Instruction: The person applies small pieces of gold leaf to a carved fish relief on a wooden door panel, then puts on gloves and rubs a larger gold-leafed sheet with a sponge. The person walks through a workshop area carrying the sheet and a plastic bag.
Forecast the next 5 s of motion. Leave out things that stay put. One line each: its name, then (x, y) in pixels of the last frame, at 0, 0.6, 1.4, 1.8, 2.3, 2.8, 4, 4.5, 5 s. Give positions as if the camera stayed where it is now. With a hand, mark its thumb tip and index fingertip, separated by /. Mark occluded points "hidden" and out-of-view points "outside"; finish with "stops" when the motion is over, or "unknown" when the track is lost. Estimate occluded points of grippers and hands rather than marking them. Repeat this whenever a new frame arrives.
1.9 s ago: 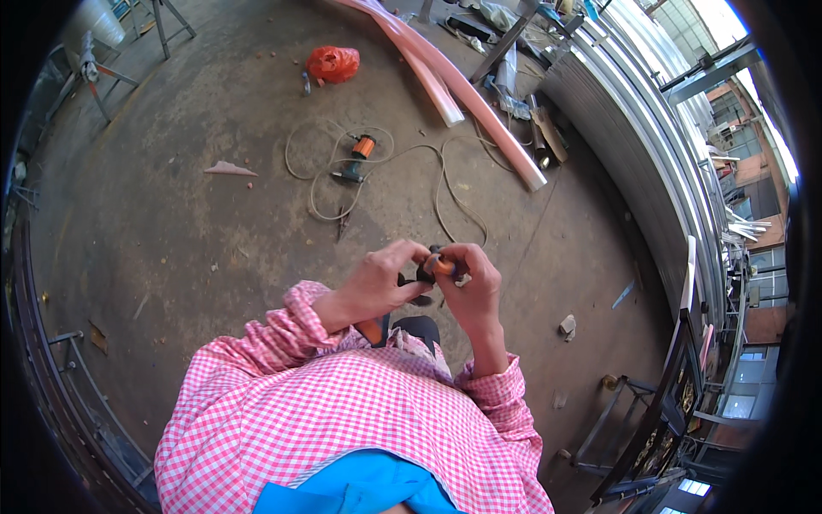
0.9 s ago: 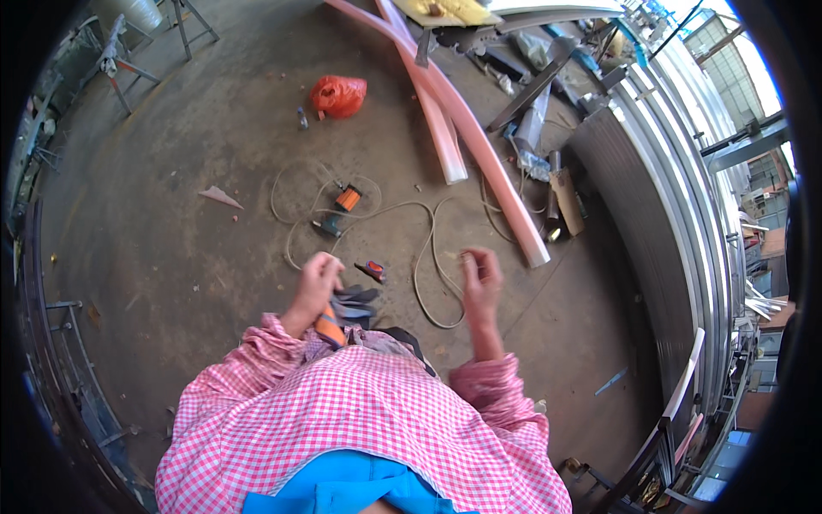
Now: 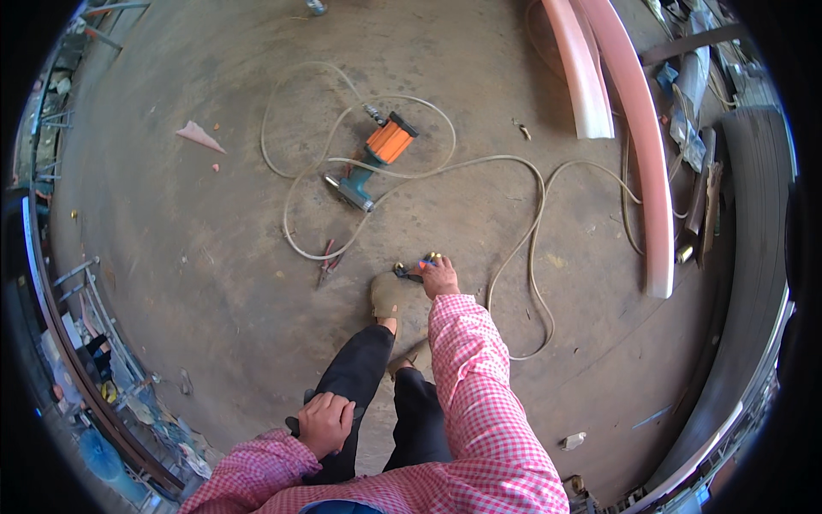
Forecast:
left hand: (353, 405)/(345, 409) (370, 423)/(369, 427) unknown
right hand: (425, 278)/(422, 272) (381, 474)/(374, 448) unknown

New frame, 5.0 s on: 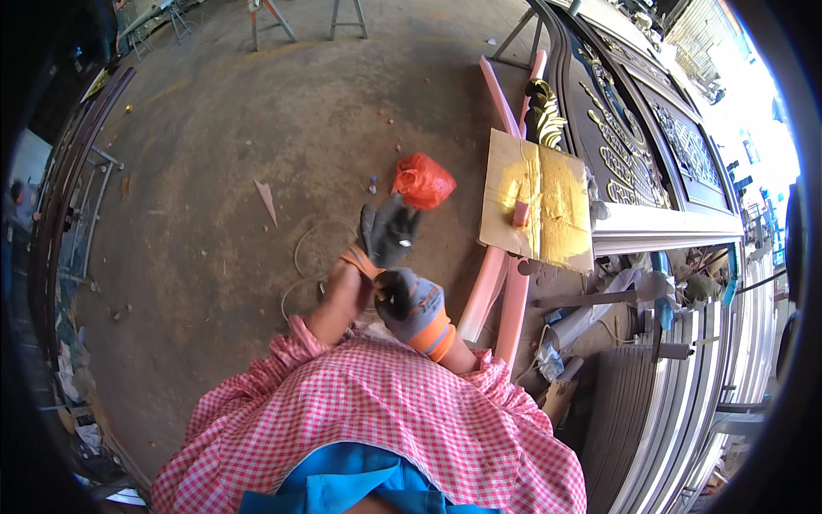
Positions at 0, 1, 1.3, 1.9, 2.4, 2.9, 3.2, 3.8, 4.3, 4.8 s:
gold-coated cardboard sheet: (537, 200) (542, 200) (540, 196) (519, 195) (296, 205) (124, 296) (105, 294) (76, 261) (65, 244) (53, 224)
gold-stained pink sponge: (520, 213) (520, 213) (520, 213) (513, 222) (306, 254) (125, 323) (108, 306) (64, 213) (61, 180) (69, 149)
left hand: (373, 244)/(389, 229) (472, 206)/(472, 202) (489, 212)/(485, 213) (496, 208)/(487, 209) (316, 259)/(317, 239) (167, 329)/(166, 311) (143, 319)/(143, 310) (93, 290)/(97, 289) (72, 271)/(76, 270) (52, 250)/(57, 247)
right hand: (378, 298)/(378, 280) (468, 287)/(469, 268) (507, 268)/(506, 253) (555, 230)/(558, 221) (403, 221)/(397, 195) (178, 319)/(162, 292) (151, 307)/(140, 290) (92, 212)/(92, 213) (82, 174)/(84, 176) (87, 143)/(89, 147)

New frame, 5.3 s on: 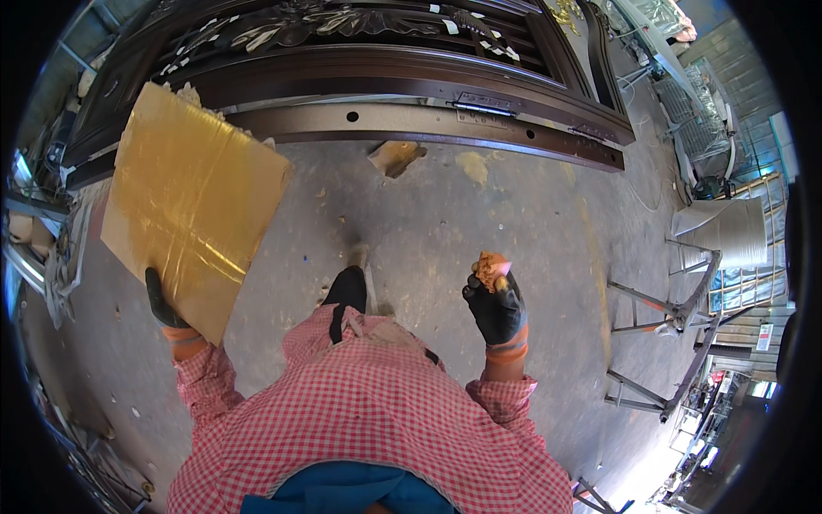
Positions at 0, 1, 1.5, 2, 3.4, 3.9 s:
gold-coated cardboard sheet: (194, 206) (360, 95) (378, 89) (391, 83) (449, 82) (511, 180)
gold-stained pink sponge: (491, 270) (416, 26) (411, 41) (440, 36) (497, 64) (585, 205)
left hand: (151, 270)/(174, 239) (297, 115)/(313, 109) (317, 107)/(334, 105) (337, 102)/(350, 99) (384, 93)/(391, 95) (451, 189)/(468, 182)
right hand: (509, 281)/(487, 257) (418, 102)/(429, 75) (423, 112)/(424, 84) (430, 108)/(438, 82) (476, 158)/(484, 141) (540, 254)/(552, 247)

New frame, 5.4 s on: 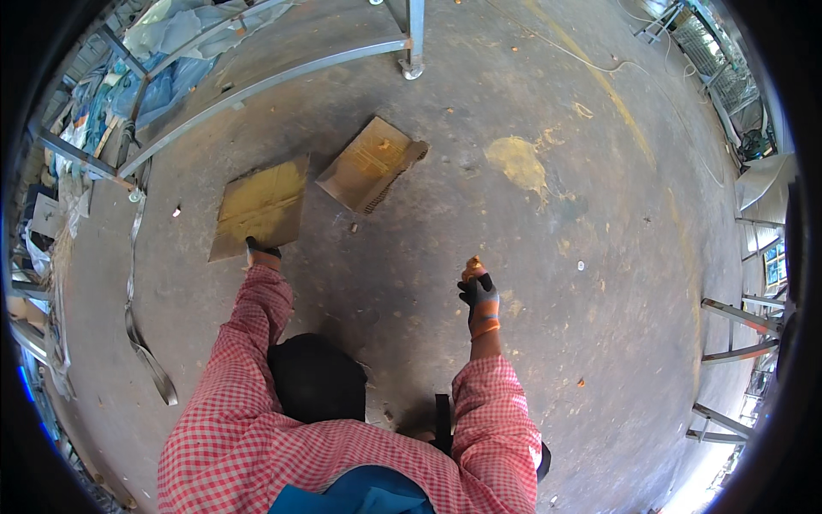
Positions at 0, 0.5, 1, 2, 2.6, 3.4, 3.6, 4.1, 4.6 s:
gold-coated cardboard sheet: (261, 208) (267, 183) (288, 171) (455, 265) (449, 297) hidden hidden hidden hidden
gold-stained pink sponge: (474, 269) (438, 277) (442, 259) (551, 261) (513, 326) (471, 491) outside stops
left hand: (246, 234)/(251, 229) (268, 211)/(266, 205) (273, 209)/(269, 197) (376, 262)/(393, 253) (394, 306)/(389, 300) (730, 295)/(696, 322) (778, 283)/(747, 306) (772, 322)/(755, 333) (753, 401)/(742, 402)
right hand: (471, 276)/(471, 267) (431, 281)/(431, 277) (429, 279)/(431, 258) (578, 293)/(573, 277) (556, 358)/(561, 352) outside outside outside outside

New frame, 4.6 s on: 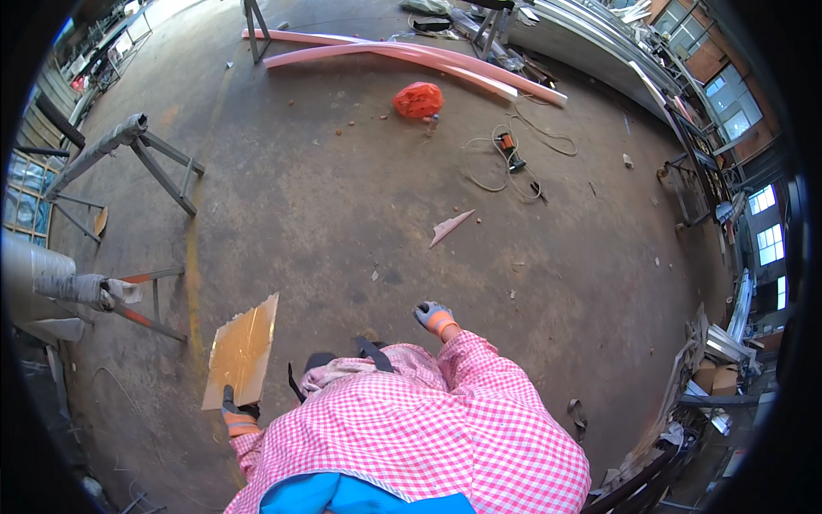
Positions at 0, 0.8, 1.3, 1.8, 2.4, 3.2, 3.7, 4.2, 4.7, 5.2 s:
gold-coated cardboard sheet: (242, 353) (273, 165) (284, 134) (331, 98) (356, 123) (364, 115) stops
clear bottle with white cap: hidden hidden hidden hidden hidden hidden hidden hidden (424, 83) (456, 122)
left hand: (225, 386)/(233, 380) (248, 173)/(253, 177) (264, 145)/(266, 150) (321, 102)/(323, 106) (357, 134)/(359, 134) (388, 124)/(386, 126) (395, 101)/(395, 96) (400, 99)/(399, 93) stops
right hand: (415, 312)/(421, 312) (437, 278)/(444, 284) (464, 202)/(474, 208) (430, 120)/(440, 123) (413, 117)/(415, 115) (417, 83)/(415, 80) (419, 95)/(417, 95) (404, 120)/(412, 115) (434, 84)/(438, 83) (464, 119)/(471, 121)

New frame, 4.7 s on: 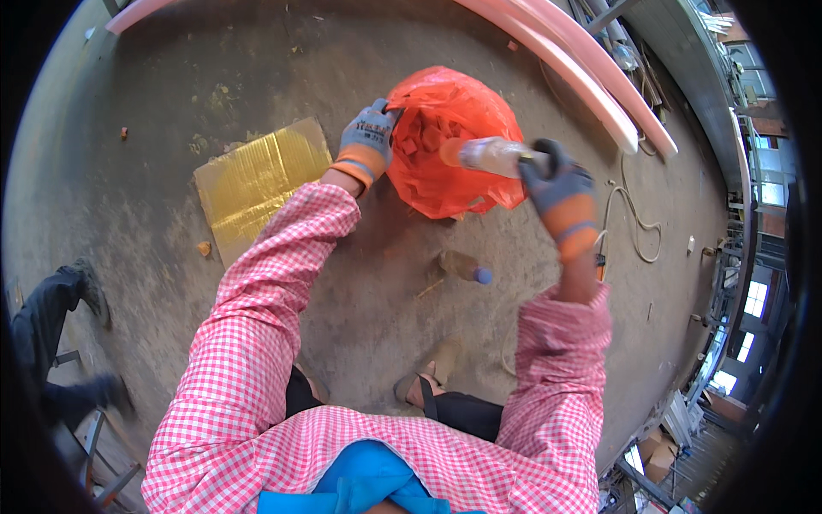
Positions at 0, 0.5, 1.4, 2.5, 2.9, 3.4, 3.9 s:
clear bottle with white cap: (492, 155) (528, 246) (553, 256) stops
pink sponge block: hidden hidden hidden (480, 236) (523, 251) (522, 233) (529, 237)
left hand: (387, 137)/(394, 110) (395, 145)/(399, 116) (406, 158)/(406, 130) (450, 210)/(456, 195) (511, 278)/(518, 234) (511, 244)/(520, 229) (517, 254)/(528, 222)
right hand: (525, 159)/(536, 148) (546, 240)/(559, 239) (445, 142)/(460, 124) (494, 229)/(478, 227) (526, 249)/(508, 242) (521, 255)/(538, 233) (530, 252)/(547, 229)

